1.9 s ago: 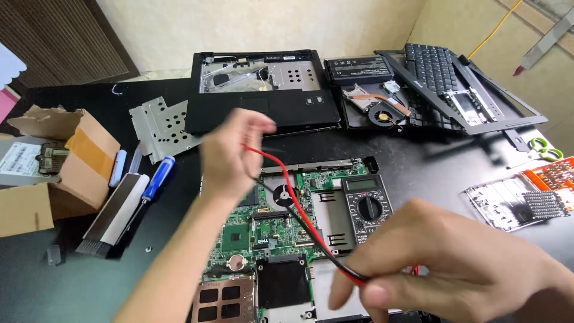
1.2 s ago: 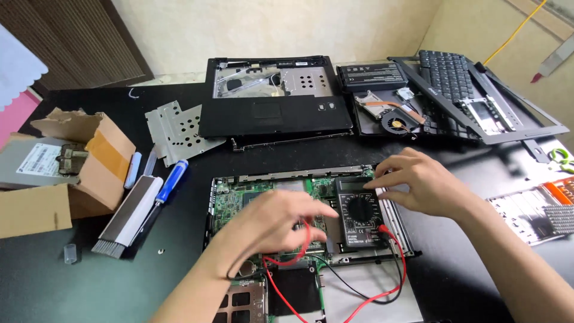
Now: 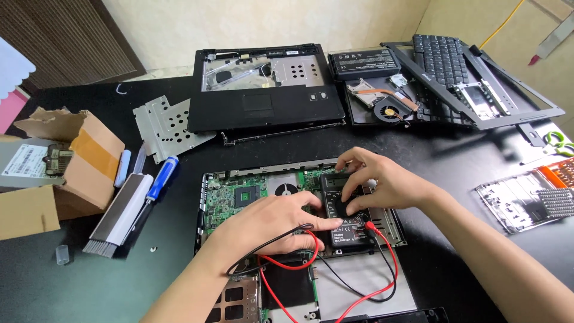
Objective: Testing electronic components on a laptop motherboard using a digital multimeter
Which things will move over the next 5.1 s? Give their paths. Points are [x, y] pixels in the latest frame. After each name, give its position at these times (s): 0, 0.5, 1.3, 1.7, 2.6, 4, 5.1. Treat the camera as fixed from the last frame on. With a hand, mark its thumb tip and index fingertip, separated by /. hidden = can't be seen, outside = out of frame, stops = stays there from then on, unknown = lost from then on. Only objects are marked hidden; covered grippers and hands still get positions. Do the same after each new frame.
red test probe with lead: [308, 232] [265, 188] [320, 140] [329, 176] [333, 207] [312, 212] [312, 209]
black test probe with lead: [287, 234] [275, 194] [258, 177] [278, 184] [266, 185] [272, 210] [273, 213]
left hand: [324, 247]/[336, 226] [279, 198]/[299, 172] [252, 156]/[250, 172] [279, 169]/[292, 176] [288, 192]/[294, 183] [283, 212]/[289, 211] [284, 213]/[289, 212]
right hand: [345, 214]/[343, 200] [288, 193]/[294, 187] [332, 124]/[328, 139] [322, 159]/[334, 166] [328, 215]/[331, 213] [326, 223]/[325, 233] [322, 223]/[325, 229]

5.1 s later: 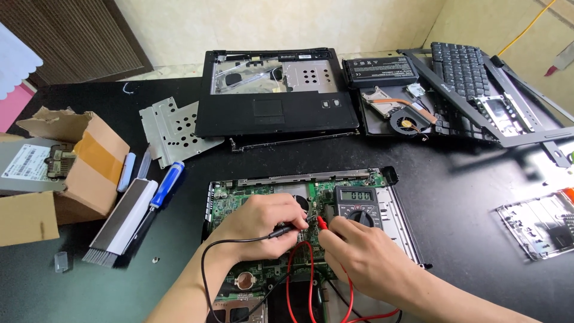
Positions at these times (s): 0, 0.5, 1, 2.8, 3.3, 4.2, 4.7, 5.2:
black digital multimeter: [359, 214] [359, 214] [359, 214] [359, 214] [359, 214] [365, 239] [362, 227] [357, 230]
red test probe with lead: [325, 227] [324, 227] [324, 227] hidden hidden [366, 185] [367, 173] [337, 136]
black test probe with lead: [283, 231] [285, 232] [285, 232] [282, 224] [280, 227] [374, 213] [368, 165] [273, 170]
left hand: [295, 231]/[300, 231] [297, 233]/[305, 232] [295, 234]/[303, 233] [293, 223]/[296, 228] [291, 225]/[295, 229] [360, 230]/[354, 230] [359, 229]/[353, 220] [291, 169]/[308, 185]

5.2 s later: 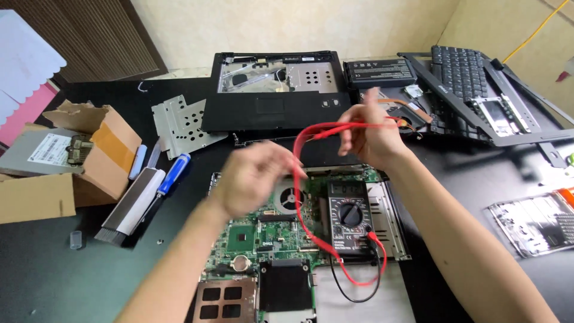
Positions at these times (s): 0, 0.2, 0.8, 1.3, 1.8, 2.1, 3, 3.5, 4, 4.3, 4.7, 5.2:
red test probe with lead: [334, 131] [307, 149] [289, 164] [291, 167] [290, 168] [290, 169] [291, 169] [290, 169] [290, 176] stops
black test probe with lead: [272, 159] [231, 159] [242, 149] [248, 163] [249, 165] [249, 164] [249, 164] [248, 165] [250, 169] stops
left hand: [286, 155]/[301, 172] [232, 138]/[258, 156] [246, 147]/[246, 142] [258, 157]/[250, 158] [258, 158]/[250, 160] [256, 157]/[250, 159] [257, 158]/[250, 160] [256, 157]/[250, 159] [260, 164]/[253, 165] stops
right hand: [366, 95]/[338, 126] [305, 145]/[308, 146] [292, 160]/[287, 164] [290, 169]/[288, 164] [289, 169]/[289, 164] [290, 169]/[289, 165] [289, 170]/[289, 166] [291, 170]/[290, 166] [289, 180]/[286, 176] stops

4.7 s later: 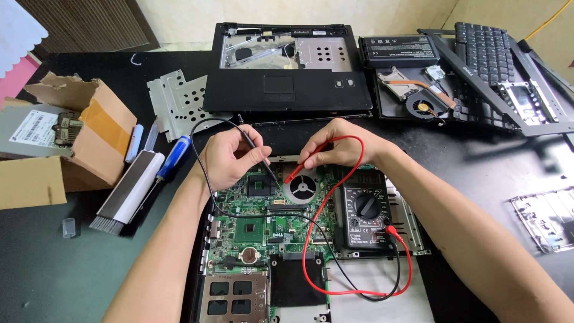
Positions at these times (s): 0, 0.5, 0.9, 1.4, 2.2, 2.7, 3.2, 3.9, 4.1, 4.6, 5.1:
red test probe with lead: [304, 163] [302, 166] [313, 141] [347, 118] [326, 128] [306, 171] [302, 175] [287, 204] [284, 195] [288, 203] [286, 195]
black test probe with lead: [260, 155] [259, 155] [254, 156] [374, 191] [245, 147] [257, 162] [257, 164] [248, 167] [246, 163] [248, 182] [247, 184]
left hand: [271, 148]/[263, 151] [271, 149]/[263, 152] [264, 134]/[269, 142] [372, 208]/[364, 203] [218, 122]/[266, 151] [265, 161]/[264, 157] [267, 162]/[261, 158] [266, 158]/[270, 174] [264, 157]/[271, 168] [258, 190]/[259, 191] [253, 192]/[253, 195]
right hand: [303, 168]/[299, 163] [302, 170]/[298, 165] [320, 139]/[314, 138] [359, 114]/[349, 116] [341, 118]/[333, 121] [306, 170]/[300, 169] [305, 180]/[303, 179] [302, 223]/[309, 238] [296, 224]/[292, 227] [295, 232]/[287, 220] [295, 223]/[288, 219]

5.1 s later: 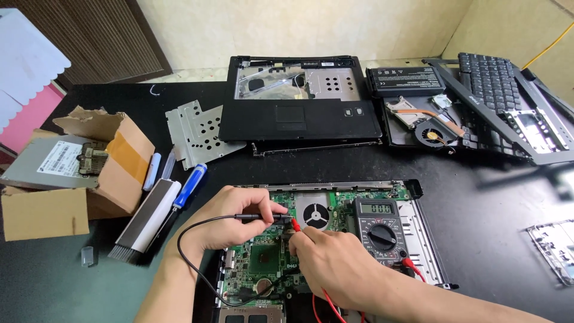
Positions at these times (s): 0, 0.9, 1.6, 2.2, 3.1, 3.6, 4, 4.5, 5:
red test probe with lead: [297, 227] [307, 234] [336, 234] [337, 233] [337, 234] [399, 203] [375, 208] [388, 205] [378, 217]
black test probe with lead: [260, 217] [260, 218] [302, 227] [304, 239] [303, 237] [301, 235] [316, 244] [337, 254] [359, 266]
left hand: [266, 225]/[266, 228] [266, 227]/[267, 231] [310, 232]/[321, 235] [311, 234]/[334, 231] [315, 238]/[332, 233] [317, 236]/[329, 233] [361, 309]/[379, 286] [364, 314]/[383, 293] [361, 315]/[383, 290]
right hand: [306, 255]/[300, 251] [312, 261]/[312, 262] [328, 269]/[335, 269] [329, 265]/[332, 258] [329, 265]/[336, 267] [381, 234]/[405, 226] [379, 234]/[381, 237] [407, 229]/[403, 233] [388, 242]/[382, 235]

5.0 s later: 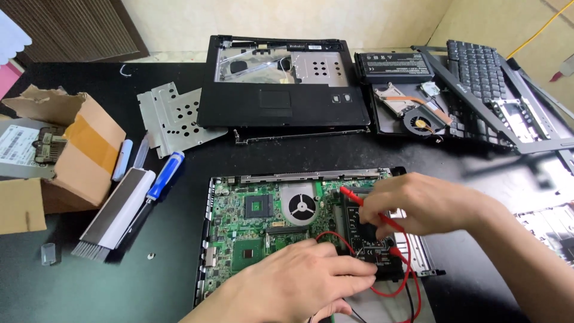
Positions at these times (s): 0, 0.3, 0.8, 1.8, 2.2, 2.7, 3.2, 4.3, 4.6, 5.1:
red test probe with lead: [366, 206] [366, 202] [382, 175] [368, 200] [358, 191] [277, 209] [280, 203] stops
black test probe with lead: [345, 257] [349, 257] [348, 257] [347, 257] [298, 223] [237, 182] [236, 195] [242, 201] stops
left hand: [348, 308]/[370, 282] [350, 309]/[369, 283] [352, 309]/[373, 279] [349, 312]/[372, 281] [325, 269]/[346, 258] [253, 176]/[263, 172] [252, 195]/[261, 198] [254, 201]/[261, 203] stops
right hand: [375, 232]/[370, 226] [369, 231]/[371, 222] [384, 219]/[374, 200] [365, 235]/[374, 214] [375, 238]/[367, 221] [277, 232]/[279, 223] [278, 229]/[281, 215] [279, 228]/[283, 217] stops

